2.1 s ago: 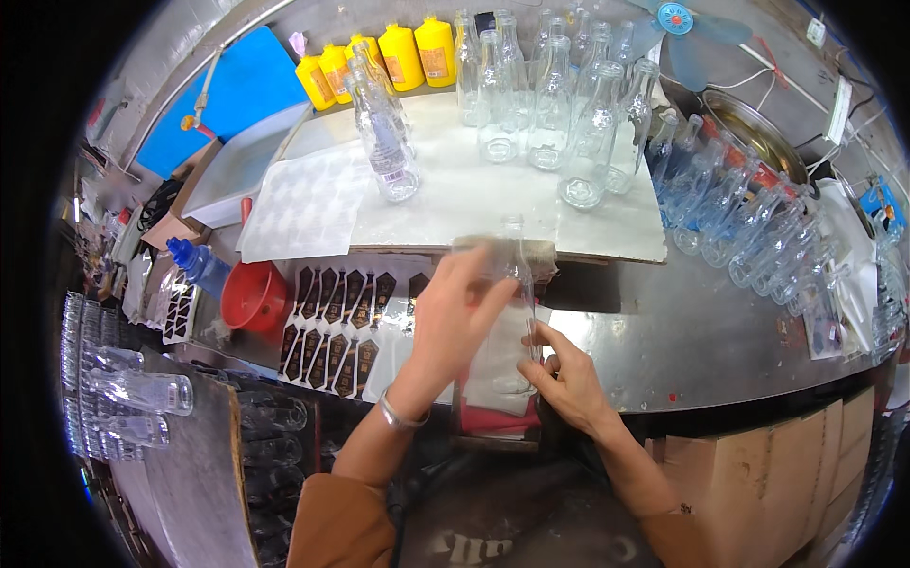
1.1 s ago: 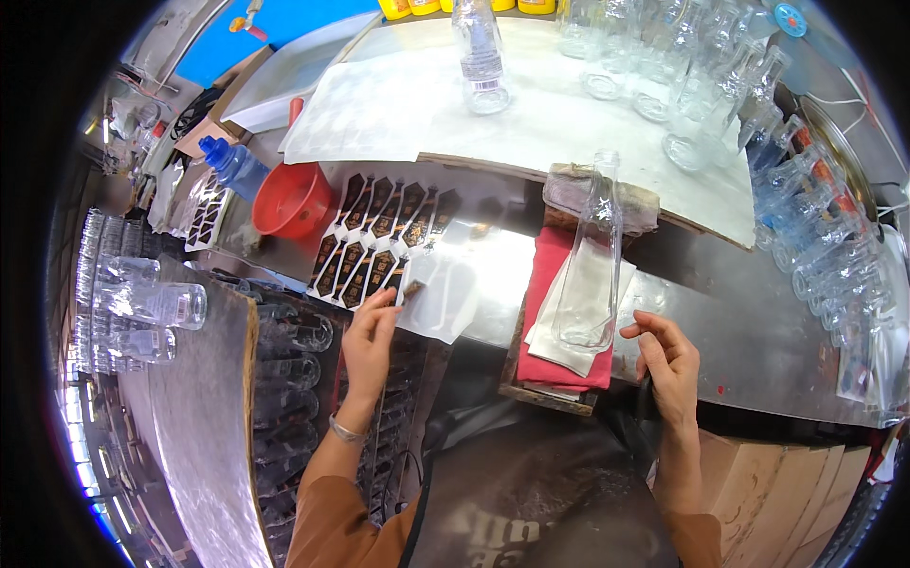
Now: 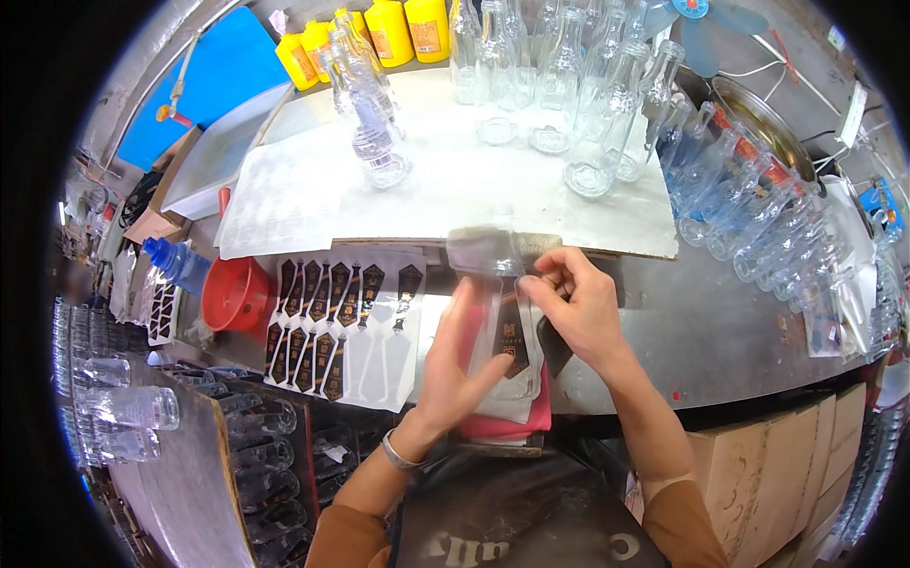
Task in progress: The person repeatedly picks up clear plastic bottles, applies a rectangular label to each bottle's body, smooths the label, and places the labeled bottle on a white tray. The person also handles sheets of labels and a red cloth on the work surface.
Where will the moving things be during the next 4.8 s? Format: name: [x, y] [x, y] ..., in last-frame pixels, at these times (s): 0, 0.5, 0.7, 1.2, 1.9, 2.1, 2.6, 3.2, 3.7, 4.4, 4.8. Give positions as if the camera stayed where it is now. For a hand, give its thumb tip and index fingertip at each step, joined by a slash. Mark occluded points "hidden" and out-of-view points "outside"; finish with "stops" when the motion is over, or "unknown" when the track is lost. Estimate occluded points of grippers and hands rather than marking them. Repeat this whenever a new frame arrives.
black squeegee card: [555, 345] hidden hidden hidden hidden hidden [592, 329] [527, 266] [538, 301] [549, 343] [550, 337]
left hand: [501, 355]/[473, 283] [500, 342]/[505, 290] [502, 336]/[502, 283] [502, 330]/[500, 274] [492, 360]/[476, 305] [494, 360]/[476, 304] [496, 361]/[475, 306] [505, 363]/[477, 308] [456, 338]/[451, 302] [485, 268]/[506, 284] [482, 268]/[507, 284]
right hand: [528, 284]/[541, 267] [509, 367]/[529, 310] [510, 367]/[529, 311] [512, 362]/[526, 311] [519, 356]/[520, 326] [519, 357]/[519, 328] [606, 290]/[584, 296] [531, 261]/[522, 234] [517, 378]/[510, 374] [510, 272]/[519, 303] [512, 265]/[519, 300]

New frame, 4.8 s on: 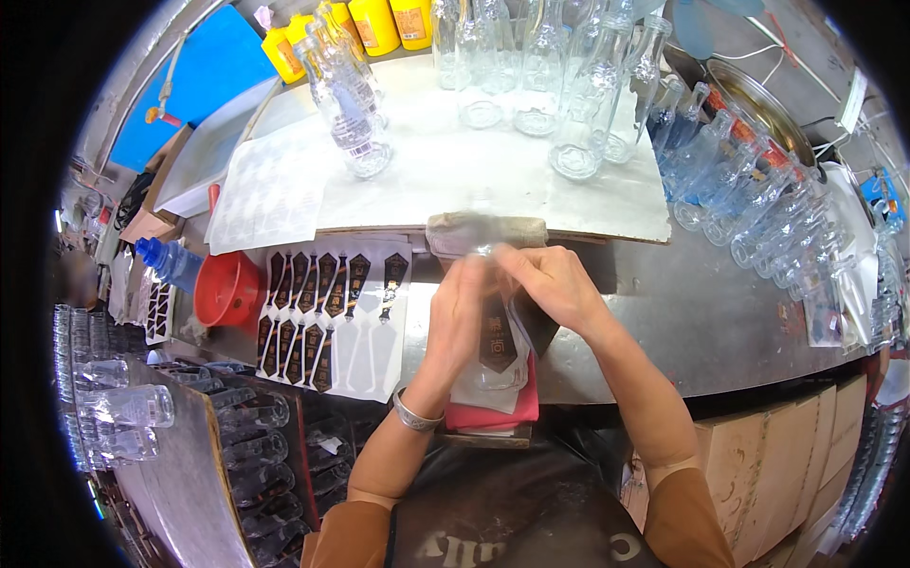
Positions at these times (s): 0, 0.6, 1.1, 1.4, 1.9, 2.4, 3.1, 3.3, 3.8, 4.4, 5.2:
clear glass bottle: [495, 301] [495, 304] [494, 304] [484, 307] [485, 302] [491, 307] [488, 307] [501, 316] [481, 326] [403, 310] [403, 310]
black tie-shaped label: [496, 332] [493, 331] [495, 329] [495, 311] [485, 320] [487, 331] [490, 312] [493, 328] hidden hidden hidden
black squeegee card: [537, 325] [565, 308] [532, 249] [532, 274] [532, 316] [532, 356] [519, 289] [515, 268] hidden hidden hidden
left hand: [466, 255]/[494, 271] [478, 244]/[493, 268] [428, 284]/[443, 268] [501, 396]/[438, 312] [493, 393]/[432, 312] [484, 394]/[428, 314] [493, 394]/[426, 319] [492, 392]/[429, 318] [499, 385]/[454, 311] [319, 242]/[309, 225] [269, 202]/[278, 203]
right hand: [496, 251]/[505, 287] [560, 250]/[539, 265] [537, 257]/[532, 232] [495, 383]/[483, 376] [503, 355]/[493, 342] [535, 388]/[528, 370] [497, 367]/[492, 359] [527, 304]/[519, 285] [531, 344]/[514, 348] [568, 345]/[571, 328] [452, 311]/[444, 286]

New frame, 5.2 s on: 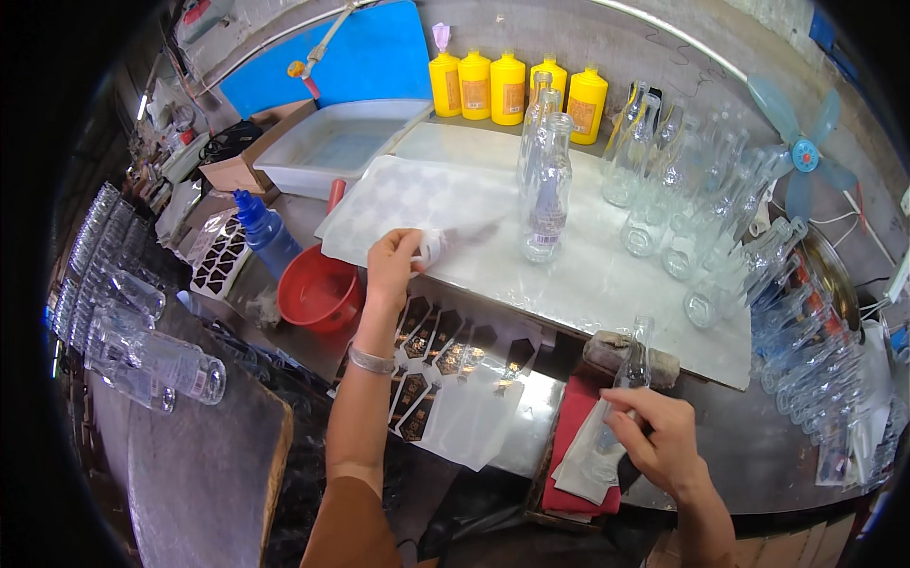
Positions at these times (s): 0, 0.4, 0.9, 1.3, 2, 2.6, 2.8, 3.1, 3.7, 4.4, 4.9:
black squeegee card: hidden [535, 386] [524, 372] [533, 379] [550, 390] [532, 373] [537, 369] [544, 363] [557, 351] [574, 384] [567, 384]
white translucent cover sheet: [412, 210] [411, 217] [413, 217] [394, 197] [408, 208] [406, 213] [406, 212] [409, 214] [409, 197] stops
left hand: [416, 235]/[423, 240] [449, 265]/[445, 267] [447, 264]/[444, 266] [335, 214]/[339, 210] [405, 263]/[391, 244] [411, 248]/[411, 252] [406, 247]/[408, 254] [415, 255]/[412, 264] [388, 191]/[386, 200] [442, 185]/[435, 187] [367, 181]/[370, 186]
right hand: [608, 417]/[606, 395] [489, 340]/[486, 287] [480, 327]/[476, 280] [485, 331]/[487, 294] [501, 348]/[509, 326] [478, 327]/[481, 302] [451, 297]/[450, 274] [440, 292]/[440, 268] [486, 288]/[490, 269] [522, 339]/[525, 319] [516, 342]/[518, 320]

